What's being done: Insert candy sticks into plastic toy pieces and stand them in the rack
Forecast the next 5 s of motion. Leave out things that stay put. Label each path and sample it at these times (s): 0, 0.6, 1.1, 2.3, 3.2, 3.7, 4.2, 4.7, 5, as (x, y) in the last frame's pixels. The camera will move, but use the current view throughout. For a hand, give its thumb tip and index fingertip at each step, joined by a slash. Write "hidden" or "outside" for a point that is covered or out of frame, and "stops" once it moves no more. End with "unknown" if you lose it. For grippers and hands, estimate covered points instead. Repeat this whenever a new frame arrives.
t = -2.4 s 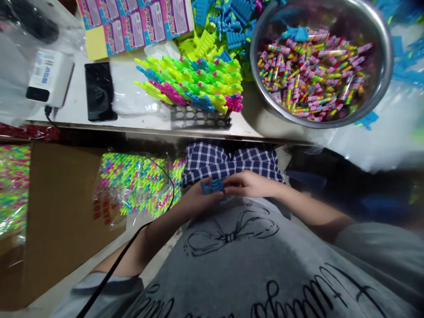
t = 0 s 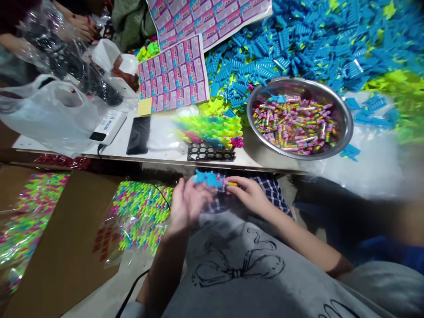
blue plastic toy piece: (208, 180) (200, 172) (192, 150) (195, 148) hidden hidden hidden hidden hidden
candy stick with pink label: (229, 183) (215, 175) (195, 158) hidden hidden hidden hidden hidden hidden
left hand: (190, 179)/(206, 179) (216, 175)/(216, 173) (200, 153)/(201, 150) (205, 152)/(204, 152) (197, 163)/(190, 160) (202, 193)/(203, 188) (223, 186)/(218, 175) (222, 174)/(220, 172) (231, 175)/(228, 171)
right hand: (228, 187)/(222, 184) (219, 181)/(212, 176) (230, 198)/(225, 191) (259, 170)/(249, 165) (276, 113)/(274, 115) (212, 111)/(210, 101) (226, 176)/(223, 166) (254, 157)/(248, 163) (249, 169)/(249, 167)

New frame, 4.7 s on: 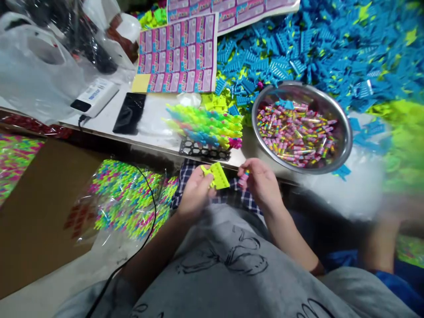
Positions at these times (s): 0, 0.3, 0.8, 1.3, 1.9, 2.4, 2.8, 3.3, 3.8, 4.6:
neon yellow plastic toy piece: (217, 176) (222, 178) (222, 177) (224, 183) (228, 188) (228, 185) (228, 185) (231, 187) (221, 182) (207, 163)
candy stick with pink label: (246, 174) (246, 176) (244, 174) (246, 180) (254, 185) (255, 184) (242, 183) (253, 184) (243, 179) (211, 176)
left hand: (215, 174)/(214, 171) (225, 177)/(222, 172) (226, 175)/(224, 175) (228, 180)/(223, 184) (232, 184)/(225, 190) (230, 182)/(226, 184) (230, 183)/(223, 183) (236, 185)/(229, 189) (225, 182)/(218, 182) (193, 174)/(197, 171)
right hand: (252, 162)/(245, 167) (245, 175)/(245, 172) (242, 174)/(243, 172) (242, 180)/(247, 177) (247, 186)/(255, 183) (251, 174)/(254, 183) (242, 167)/(243, 182) (249, 172)/(250, 183) (235, 171)/(237, 178) (213, 173)/(211, 180)

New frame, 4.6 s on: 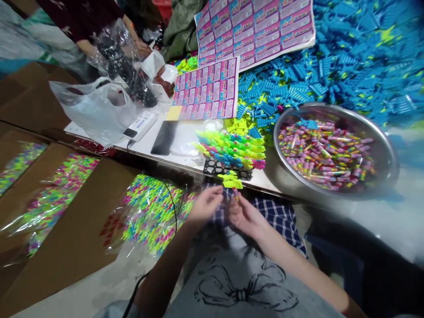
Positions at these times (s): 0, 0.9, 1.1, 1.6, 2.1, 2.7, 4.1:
neon yellow plastic toy piece: (231, 181) (203, 163) (202, 164) (208, 160) hidden hidden hidden
left hand: (219, 192)/(222, 189) (216, 166)/(213, 168) (214, 165)/(213, 168) (217, 167)/(215, 167) (213, 170)/(213, 166) (208, 170)/(210, 171) (224, 199)/(224, 205)
right hand: (238, 192)/(236, 199) (231, 205)/(230, 206) (232, 207)/(230, 208) (231, 207)/(229, 208) (290, 185)/(278, 174) (286, 161)/(282, 162) (271, 107)/(276, 100)

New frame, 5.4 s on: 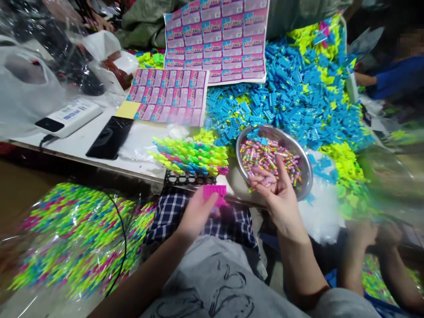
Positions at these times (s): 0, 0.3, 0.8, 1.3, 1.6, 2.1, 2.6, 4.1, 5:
magenta plastic toy piece: (215, 194) (213, 200) (214, 204) (216, 205) (219, 202) (218, 202) (210, 206) (218, 218) (202, 211)
candy stick with pink label: (266, 179) (254, 194) hidden hidden hidden hidden hidden hidden hidden
candy stick with pink label: hidden hidden hidden hidden (246, 195) (241, 198) (225, 226) (239, 229) (218, 223)
left hand: (217, 193)/(217, 190) (220, 199)/(215, 193) (222, 205)/(215, 201) (225, 211)/(219, 203) (224, 207)/(222, 200) (226, 208)/(225, 200) (205, 204)/(210, 213) (221, 216)/(219, 234) (186, 207)/(190, 228)
right hand: (258, 186)/(277, 157) (249, 200)/(253, 175) (276, 171)/(276, 164) (260, 168)/(263, 167) (249, 199)/(246, 194) (245, 203)/(237, 201) (226, 230)/(223, 220) (231, 230)/(225, 226) (216, 213)/(219, 230)

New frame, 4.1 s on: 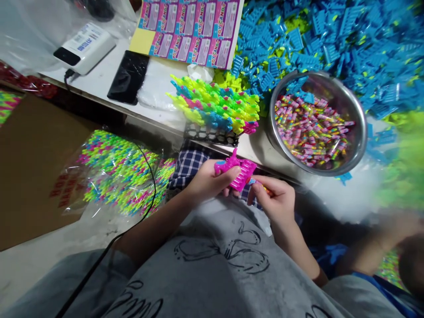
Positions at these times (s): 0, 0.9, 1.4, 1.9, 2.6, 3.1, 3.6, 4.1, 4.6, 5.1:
magenta plastic toy piece: (238, 172) (220, 165) (211, 157) (165, 122) (177, 126) (179, 120) (179, 115) stops
candy stick with pink label: (260, 186) (236, 179) (218, 172) (171, 135) hidden hidden hidden hidden hidden hidden
blue plastic toy piece: hidden hidden hidden hidden hidden hidden hidden hidden (290, 75) (272, 65)
left hand: (243, 170)/(237, 188) (203, 159)/(206, 180) (221, 178)/(221, 175) (182, 130)/(179, 128) (183, 131)/(180, 130) (185, 129)/(185, 128) (184, 131)/(186, 130) (182, 161)/(188, 154) (190, 166)/(199, 161) (201, 177)/(207, 167)
right hand: (251, 186)/(244, 182) (234, 169)/(236, 185) (223, 165)/(218, 184) (203, 184)/(206, 192) (209, 192)/(207, 194) (207, 192)/(208, 195) (299, 143)/(292, 138) (297, 137)/(291, 139) (285, 68)/(290, 63) (277, 72)/(274, 66)

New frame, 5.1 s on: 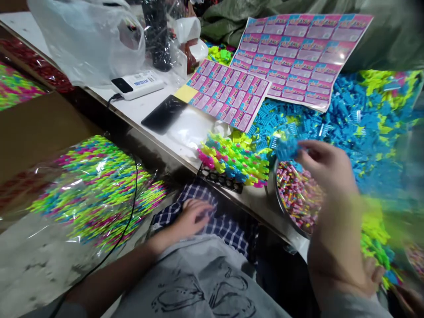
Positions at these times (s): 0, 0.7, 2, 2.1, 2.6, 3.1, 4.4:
blue plastic toy piece: (288, 149) (230, 206) (254, 224) (255, 223) (259, 229) (263, 229) (238, 216)
candy stick with pink label: hidden (257, 214) (275, 234) (274, 231) (282, 238) (280, 237) (254, 226)
left hand: (206, 217)/(214, 208) (235, 212)/(230, 207) (259, 227)/(252, 228) (260, 228)/(254, 229) (266, 236)/(256, 234) (268, 235)/(263, 238) (233, 208)/(229, 222)
right hand: (291, 156)/(288, 149) (257, 215)/(260, 211) (274, 231)/(275, 232) (272, 229)/(275, 230) (277, 236)/(285, 239) (283, 235)/(281, 235) (256, 229)/(259, 225)

